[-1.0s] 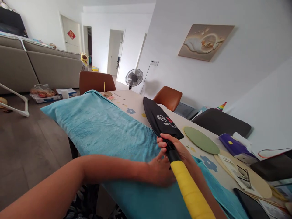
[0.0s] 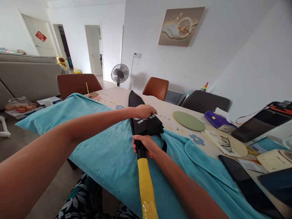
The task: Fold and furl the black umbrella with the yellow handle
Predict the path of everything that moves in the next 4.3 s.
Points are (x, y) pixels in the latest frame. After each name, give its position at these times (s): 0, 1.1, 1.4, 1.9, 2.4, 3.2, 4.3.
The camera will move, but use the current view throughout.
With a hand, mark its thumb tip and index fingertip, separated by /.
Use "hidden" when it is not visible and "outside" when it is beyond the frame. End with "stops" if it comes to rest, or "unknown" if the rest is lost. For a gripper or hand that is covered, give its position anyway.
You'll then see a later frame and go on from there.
black umbrella with yellow handle: (141, 135) (141, 134) (141, 134) (141, 134) (141, 131) stops
left hand: (150, 113)/(157, 115) (152, 108)/(155, 110) (154, 111)/(157, 113) (154, 118)/(156, 119) (155, 117)/(157, 117) (153, 116)/(157, 118) (116, 111)/(118, 110)
right hand: (133, 137)/(134, 141) (132, 136)/(134, 139) (133, 136)/(134, 139) (133, 137)/(135, 140) (134, 136)/(136, 140) (134, 136)/(136, 140) (137, 130)/(137, 135)

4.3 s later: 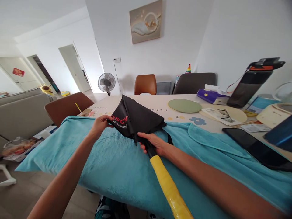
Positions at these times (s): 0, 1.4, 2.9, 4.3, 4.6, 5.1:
black umbrella with yellow handle: (141, 131) (142, 132) (143, 130) (147, 129) (140, 134) (141, 135)
left hand: (111, 122)/(113, 120) (143, 142)/(148, 140) (137, 148)/(138, 137) (159, 146)/(167, 150) (145, 195)/(142, 211) (149, 118)/(158, 114)
right hand: (137, 134)/(139, 139) (138, 132)/(139, 139) (140, 134)/(141, 138) (139, 130)/(141, 135) (135, 141)/(137, 145) (135, 141)/(137, 144)

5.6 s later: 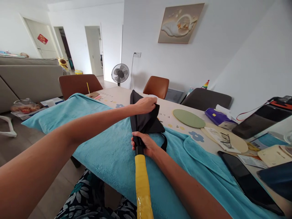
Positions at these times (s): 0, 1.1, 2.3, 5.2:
black umbrella with yellow handle: (140, 130) (138, 131) (138, 130) (148, 125)
left hand: (152, 104)/(155, 106) (128, 132)/(139, 129) (132, 136)/(132, 136) unknown
right hand: (132, 133)/(133, 136) (131, 137)/(132, 139) (131, 133)/(131, 136) (141, 127)/(142, 130)

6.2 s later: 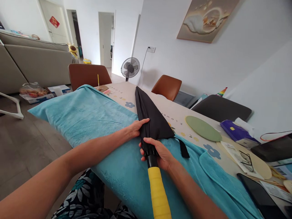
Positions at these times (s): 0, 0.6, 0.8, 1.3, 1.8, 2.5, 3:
left hand: (150, 120)/(152, 122) (145, 114)/(147, 123) (140, 112)/(139, 119) (167, 124)/(172, 124) (173, 116)/(174, 118) (128, 105)/(129, 104) (114, 115)/(115, 116)
right hand: (143, 139)/(141, 143) (145, 140)/(144, 140) (144, 141)/(145, 143) (144, 143)/(146, 145) (146, 140)/(146, 144) (150, 135)/(147, 142) (146, 139)/(147, 143)

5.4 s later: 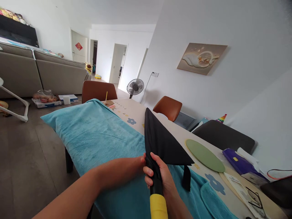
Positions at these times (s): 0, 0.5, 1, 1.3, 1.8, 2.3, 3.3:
black umbrella with yellow handle: (156, 155) (159, 153) (151, 158) (150, 158) (150, 158) (151, 158) (149, 155)
right hand: (150, 152)/(146, 155) (151, 155)/(151, 160) (143, 158)/(142, 165) (143, 159)/(142, 166) (143, 159)/(142, 165) (143, 157)/(142, 165) (150, 154)/(144, 166)

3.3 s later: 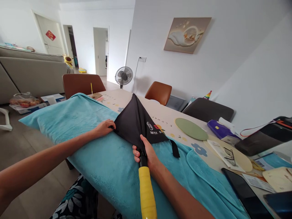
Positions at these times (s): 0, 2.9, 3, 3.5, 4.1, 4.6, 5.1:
black umbrella with yellow handle: (141, 137) (153, 136) (153, 136) (147, 136) (150, 134) (149, 135) (147, 137)
right hand: (140, 135)/(136, 146) (148, 129)/(145, 137) (148, 129)/(144, 137) (144, 133)/(139, 137) (146, 131)/(143, 138) (143, 132)/(142, 139) (136, 139)/(138, 143)

